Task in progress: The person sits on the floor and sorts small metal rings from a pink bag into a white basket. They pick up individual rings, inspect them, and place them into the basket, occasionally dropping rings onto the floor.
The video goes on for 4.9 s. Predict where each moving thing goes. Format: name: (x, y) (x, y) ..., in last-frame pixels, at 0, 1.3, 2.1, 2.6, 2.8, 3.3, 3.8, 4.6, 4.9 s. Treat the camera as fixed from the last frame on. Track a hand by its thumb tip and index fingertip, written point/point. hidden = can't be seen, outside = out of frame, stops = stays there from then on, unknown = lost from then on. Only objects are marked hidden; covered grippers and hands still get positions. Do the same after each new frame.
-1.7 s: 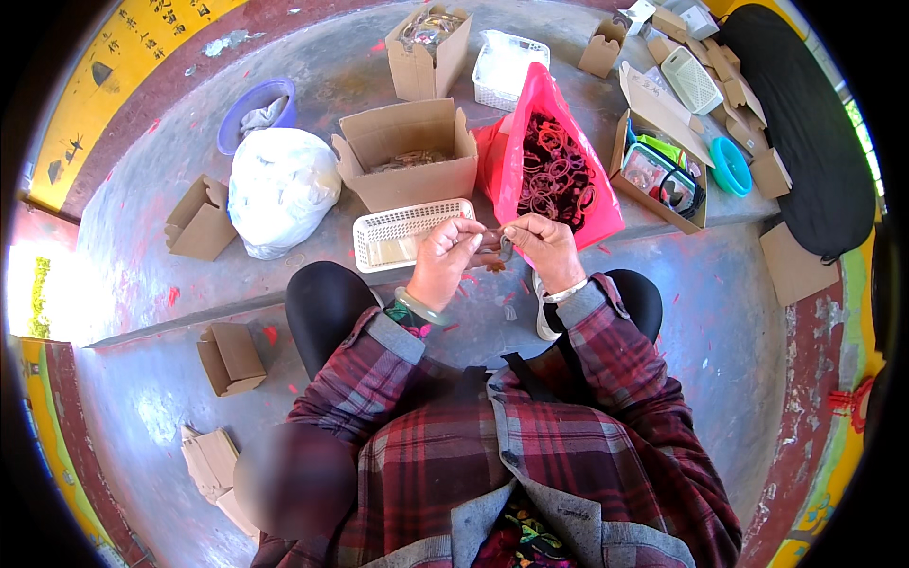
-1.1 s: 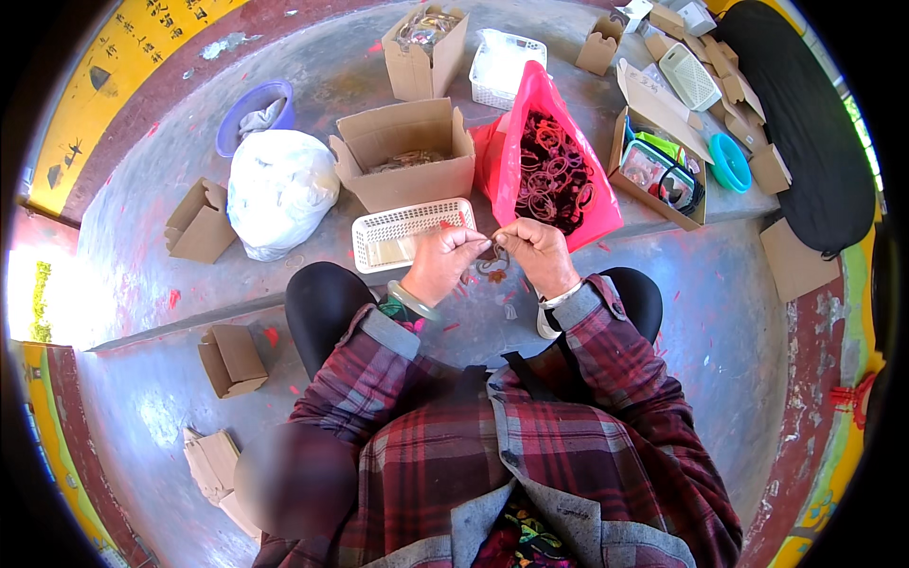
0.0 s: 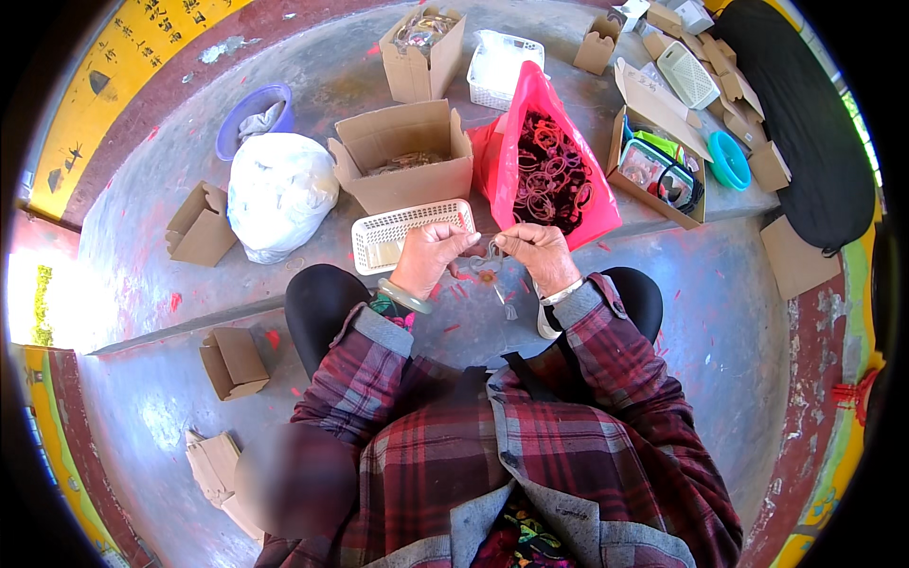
clear packet holding a hair tie with brown charm: (486, 263) (491, 244) (494, 246) (492, 240) (493, 242) (478, 234) (475, 242) stops
left hand: (470, 235)/(474, 240) (484, 253)/(492, 250) (487, 257)/(492, 253) (486, 254)/(493, 253) (488, 256)/(496, 254) (473, 239)/(478, 237) (467, 234)/(474, 236) (477, 245)/(479, 239) (469, 234)/(476, 235)
right hand: (500, 241)/(495, 243) (508, 230)/(507, 234) (497, 251)/(499, 248) (498, 245)/(494, 242) (501, 246)/(496, 243) (488, 247)/(489, 254) (480, 256)/(481, 260) (481, 259)/(479, 260) (486, 257)/(486, 260)

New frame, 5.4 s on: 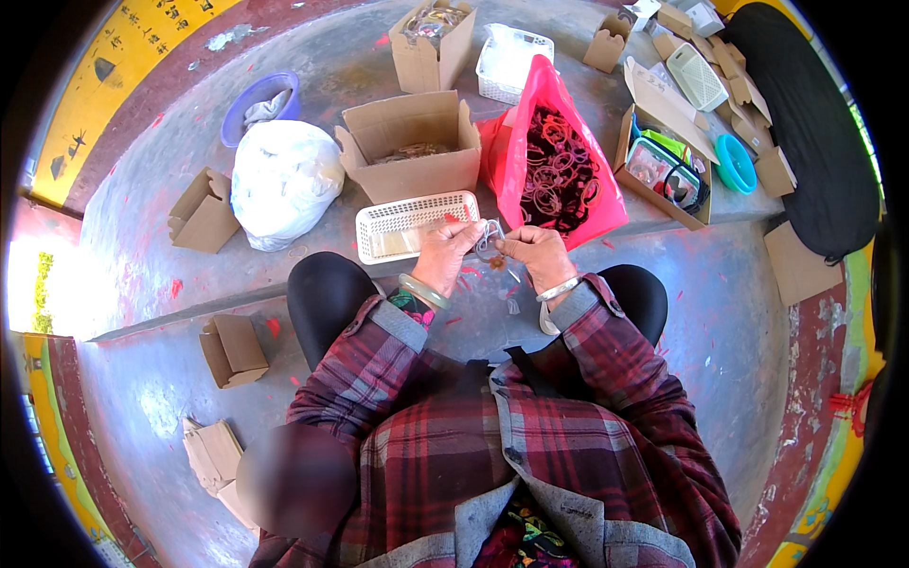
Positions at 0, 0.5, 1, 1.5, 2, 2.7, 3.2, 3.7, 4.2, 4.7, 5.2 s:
clear packet holding a hair tie with brown charm: (489, 241) (473, 235) (474, 237) (498, 230) (506, 248) (516, 229) (393, 121) hidden hidden hidden hidden
left hand: (479, 227)/(488, 229) (456, 210)/(468, 212) (464, 215)/(475, 221) (497, 241)/(504, 247) (502, 262)/(506, 261) (497, 243)/(506, 238) (379, 133)/(386, 127) (339, 125)/(338, 117) (443, 239)/(435, 243) (435, 240)/(428, 228) (439, 231)/(437, 232)
right hand: (498, 244)/(497, 246) (490, 256)/(493, 262) (490, 249)/(486, 251) (509, 232)/(506, 231) (514, 228)/(511, 227) (543, 208)/(535, 201) (548, 205)/(532, 207) (538, 213)/(523, 218) (540, 217)/(526, 228) (515, 233)/(505, 247) (511, 238)/(501, 252)

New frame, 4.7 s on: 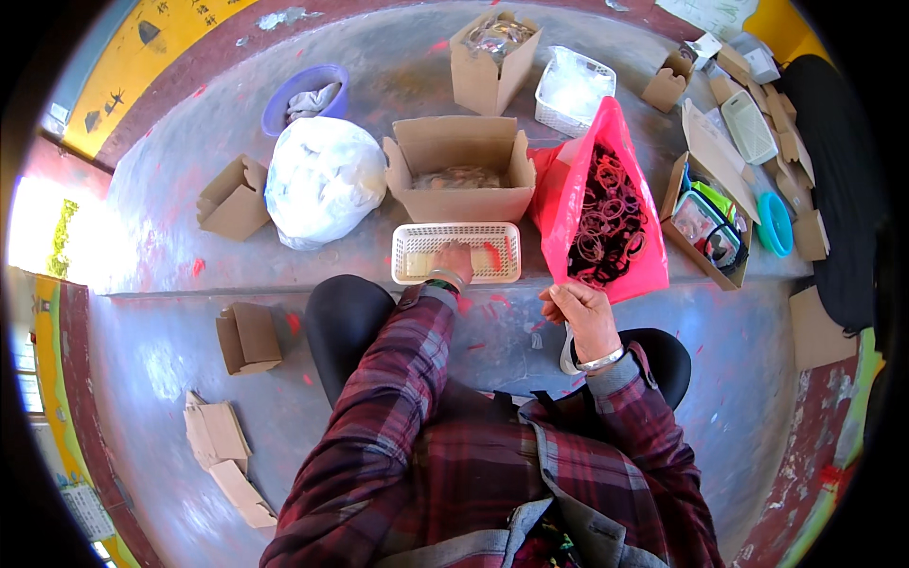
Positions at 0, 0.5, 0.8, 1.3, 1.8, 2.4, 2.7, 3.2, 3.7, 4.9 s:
small clear plastic bag with red strip: hidden hidden (475, 264) (498, 241) (526, 265) (524, 283) (524, 283) (526, 280) (524, 279) (531, 284)
left hand: (471, 265)/(464, 251) (476, 257)/(473, 258) (473, 260)/(473, 262) (489, 237)/(490, 237) (521, 289)/(523, 288) (523, 292)/(527, 292) (523, 293)/(527, 294) (519, 293)/(524, 290) (519, 292)/(520, 294) (527, 298)/(530, 292)
right hand: (557, 287)/(545, 299) (552, 292)/(540, 303) (554, 292)/(541, 304) (559, 282)/(548, 288) (544, 288)/(535, 287) (530, 308)/(526, 303) (530, 310)/(528, 306) (529, 308)/(527, 305) (523, 311)/(522, 304) (529, 310)/(542, 313)

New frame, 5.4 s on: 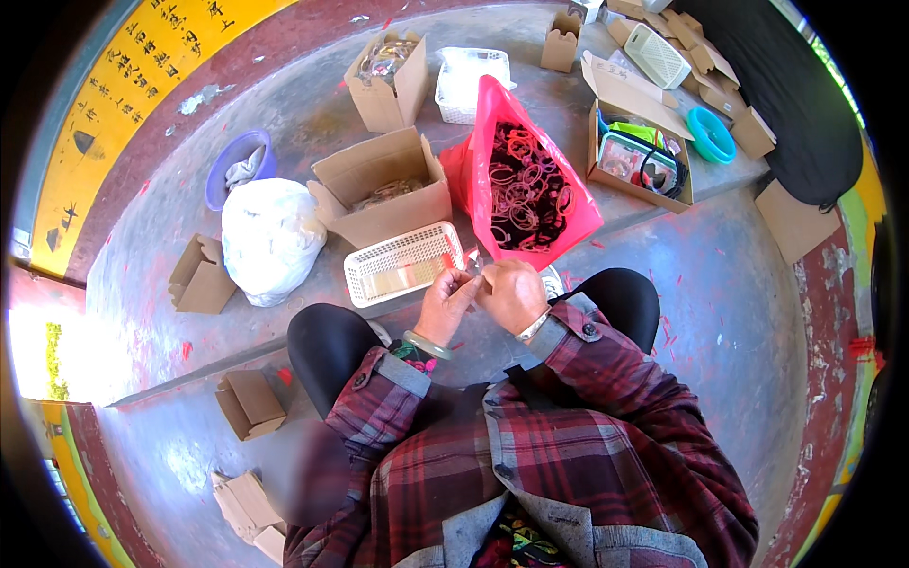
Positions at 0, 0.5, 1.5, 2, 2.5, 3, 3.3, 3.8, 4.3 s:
small clear plastic bag with red strip: (467, 267) (458, 272) (475, 287) (471, 287) (472, 277) (470, 280) (459, 279) (465, 290) (465, 290)
left hand: (474, 281)/(475, 281) (457, 274)/(465, 273) (482, 297)/(481, 291) (477, 293)/(472, 295) (477, 295)/(468, 296) (477, 288)/(471, 278) (466, 280)/(472, 274) (480, 306)/(484, 282) (480, 307)/(487, 281)
right hand: (477, 289)/(492, 284) (477, 289)/(483, 280) (493, 278)/(494, 275) (490, 281)/(490, 279) (487, 274)/(486, 261) (488, 267)/(488, 266) (498, 252)/(498, 257) (476, 290)/(480, 293) (475, 298)/(480, 295)

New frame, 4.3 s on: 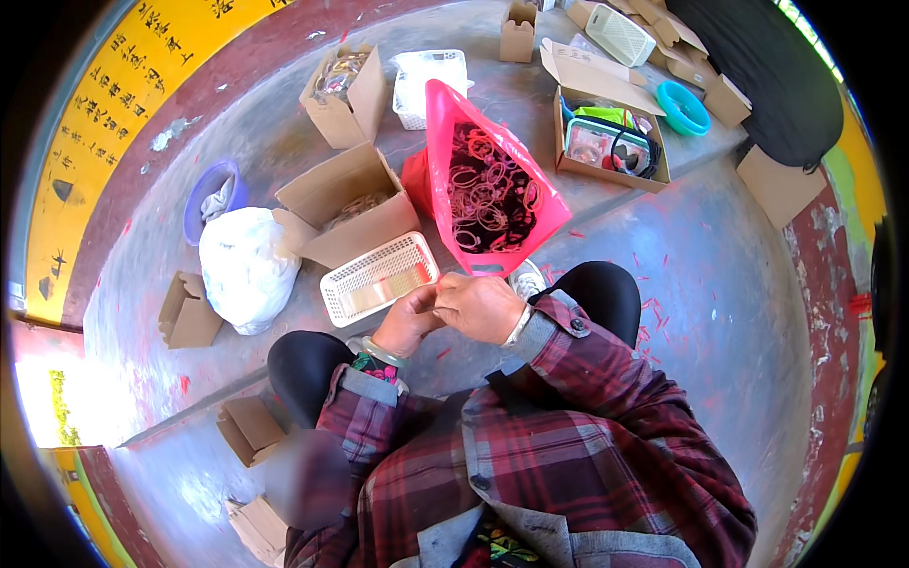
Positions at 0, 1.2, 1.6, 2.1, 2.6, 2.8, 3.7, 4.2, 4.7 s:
small clear plastic bag with red strip: (433, 302) (420, 293) (415, 289) (427, 291) (427, 293) (427, 295) (429, 295) (428, 292) (398, 299)
pinkish hair tie with small charm: hidden hidden hidden hidden (486, 185) (502, 191) (481, 206) (470, 194) (443, 257)
left hand: (450, 317)/(456, 290) (432, 296)/(441, 290) (422, 292)/(431, 285) (430, 294)/(440, 288) (430, 295)/(442, 288) (431, 297)/(442, 289) (432, 299)/(443, 292) (430, 294)/(442, 287) (396, 306)/(411, 295)
right hand: (442, 310)/(448, 306) (433, 312)/(428, 286) (490, 200)/(493, 197) (508, 185)/(507, 182) (487, 170)/(491, 174) (494, 166)/(498, 173) (486, 212)/(493, 199) (480, 185)/(480, 186) (456, 244)/(451, 235)

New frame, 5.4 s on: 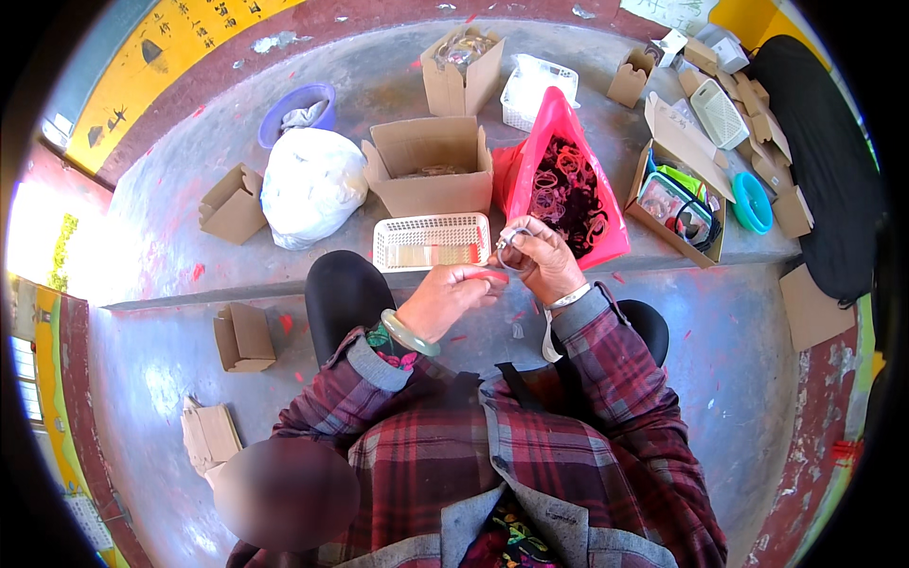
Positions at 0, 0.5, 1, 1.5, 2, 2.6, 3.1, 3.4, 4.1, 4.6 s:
pinkish hair tie with small charm: (511, 251) (502, 249) (482, 271) (487, 272) (487, 282) (491, 276) (493, 272) (489, 276) (497, 292) (496, 293)
left hand: (484, 283)/(500, 280) (469, 275)/(481, 270) (470, 278)/(478, 278) (477, 284)/(479, 279) (483, 284)/(494, 281) (492, 290)/(499, 283) (489, 285)/(495, 280) (489, 285)/(496, 280) (497, 295)/(503, 288) (498, 293)/(504, 284)
right hand: (518, 236)/(513, 230) (508, 246)/(502, 237) (486, 275)/(483, 265) (489, 273)/(488, 265) (495, 276)/(490, 273) (496, 277)/(488, 269) (498, 273)/(490, 265) (502, 278)/(486, 268) (502, 307)/(483, 292) (506, 311)/(491, 294)

